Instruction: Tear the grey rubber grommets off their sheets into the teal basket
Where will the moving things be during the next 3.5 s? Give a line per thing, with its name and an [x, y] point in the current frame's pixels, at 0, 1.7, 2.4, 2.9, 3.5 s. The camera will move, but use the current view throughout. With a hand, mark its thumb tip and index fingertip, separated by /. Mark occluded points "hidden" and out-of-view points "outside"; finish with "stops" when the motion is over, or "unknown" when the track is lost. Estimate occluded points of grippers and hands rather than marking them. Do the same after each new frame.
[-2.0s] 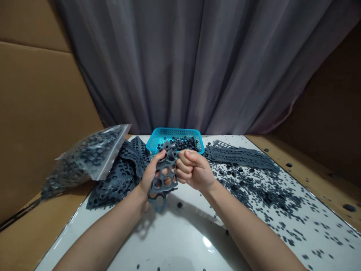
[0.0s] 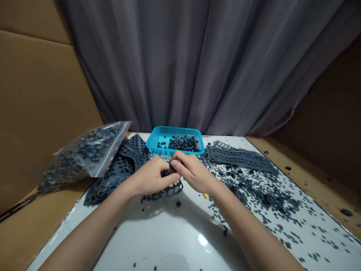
grey perforated rubber sheet: [165, 185] [173, 166] [175, 168] [172, 186] [170, 182]
left hand: [179, 173]/[160, 179] [172, 154]/[167, 164] [176, 175]/[176, 177] [176, 155]/[171, 173] [166, 148]/[161, 163]
right hand: [171, 161]/[176, 169] [180, 131]/[180, 133] [175, 168]/[193, 165] [175, 165]/[186, 170] [184, 155]/[189, 166]

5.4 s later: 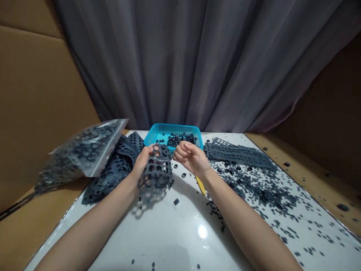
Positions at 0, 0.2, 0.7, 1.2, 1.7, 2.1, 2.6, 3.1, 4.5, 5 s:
grey perforated rubber sheet: hidden [158, 169] [163, 177] [148, 181] [156, 179] [159, 183] [162, 196] [156, 187] [164, 178] [164, 169]
right hand: [181, 145]/[188, 154] [188, 136]/[192, 145] [186, 141]/[188, 146] [202, 145]/[189, 155] [187, 139]/[190, 140] [169, 160]/[178, 160] [168, 165]/[178, 177] [179, 149]/[186, 162] [175, 152]/[181, 160] [183, 138]/[185, 137]

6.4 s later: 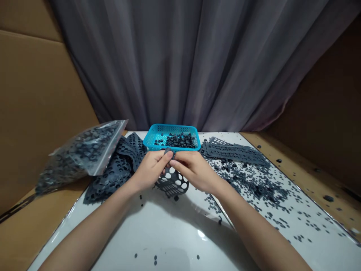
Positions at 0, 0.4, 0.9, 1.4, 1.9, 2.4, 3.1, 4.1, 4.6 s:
grey perforated rubber sheet: [171, 180] [164, 179] [170, 185] [164, 173] [166, 177] [165, 179] [169, 179] [166, 187] [165, 188]
left hand: [174, 153]/[167, 169] [158, 143]/[158, 158] [173, 159]/[160, 173] [161, 146]/[159, 157] [165, 157]/[167, 163] [171, 159]/[162, 169] [167, 157]/[165, 163] [172, 156]/[159, 171] [165, 153]/[158, 167]
right hand: [170, 163]/[175, 171] [199, 134]/[203, 149] [171, 164]/[180, 166] [195, 134]/[195, 144] [178, 133]/[180, 132] [169, 160]/[177, 165] [200, 132]/[201, 142] [169, 161]/[175, 168] [191, 133]/[191, 140]

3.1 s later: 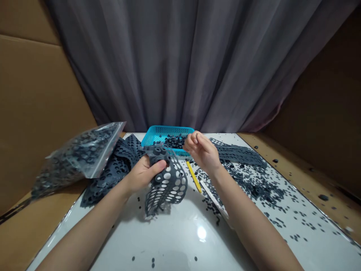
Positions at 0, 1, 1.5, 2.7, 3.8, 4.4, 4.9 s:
grey perforated rubber sheet: [166, 181] [163, 188] [162, 189] [161, 183] [164, 184] [151, 188] [152, 188]
left hand: [163, 158]/[162, 164] [169, 157]/[156, 172] [162, 155]/[155, 169] [167, 160]/[163, 172] [167, 160]/[162, 173] [164, 158]/[156, 167] [164, 164]/[165, 165]
right hand: [197, 133]/[197, 144] [166, 163]/[172, 169] [187, 135]/[188, 141] [165, 162]/[178, 170] [163, 160]/[173, 166] [181, 143]/[181, 143] [163, 158]/[171, 160]

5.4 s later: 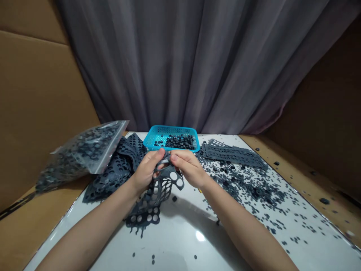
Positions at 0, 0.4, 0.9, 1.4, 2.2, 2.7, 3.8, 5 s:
grey perforated rubber sheet: [157, 188] [157, 188] [157, 187] [157, 177] [167, 177] [166, 187] [157, 180] [160, 183]
left hand: [166, 147]/[158, 169] [166, 145]/[160, 162] [171, 148]/[163, 165] [148, 136]/[144, 150] [159, 141]/[161, 162] [170, 158]/[164, 169] [168, 150]/[161, 160] [165, 156]/[162, 160]
right hand: [170, 155]/[169, 171] [165, 154]/[172, 164] [169, 159]/[174, 169] [204, 122]/[205, 131] [161, 150]/[165, 147] [166, 155]/[175, 163] [169, 158]/[171, 151] [170, 149]/[174, 160]

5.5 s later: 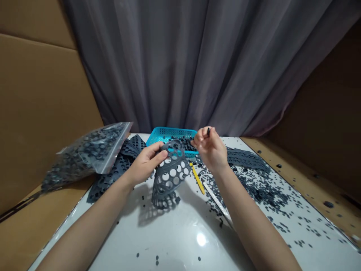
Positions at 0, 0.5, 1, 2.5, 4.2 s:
grey perforated rubber sheet: [170, 173] [175, 183] [166, 185] [162, 173] [146, 158]
small grey rubber grommet: [208, 132] [185, 148] hidden hidden hidden
left hand: [169, 152]/[166, 158] [178, 166]/[179, 162] [173, 161]/[166, 167] [163, 144]/[162, 148] [140, 131]/[142, 137]
right hand: [212, 126]/[207, 137] [189, 148]/[182, 155] [170, 163]/[178, 166] [197, 135]/[193, 147] [213, 129]/[207, 140]

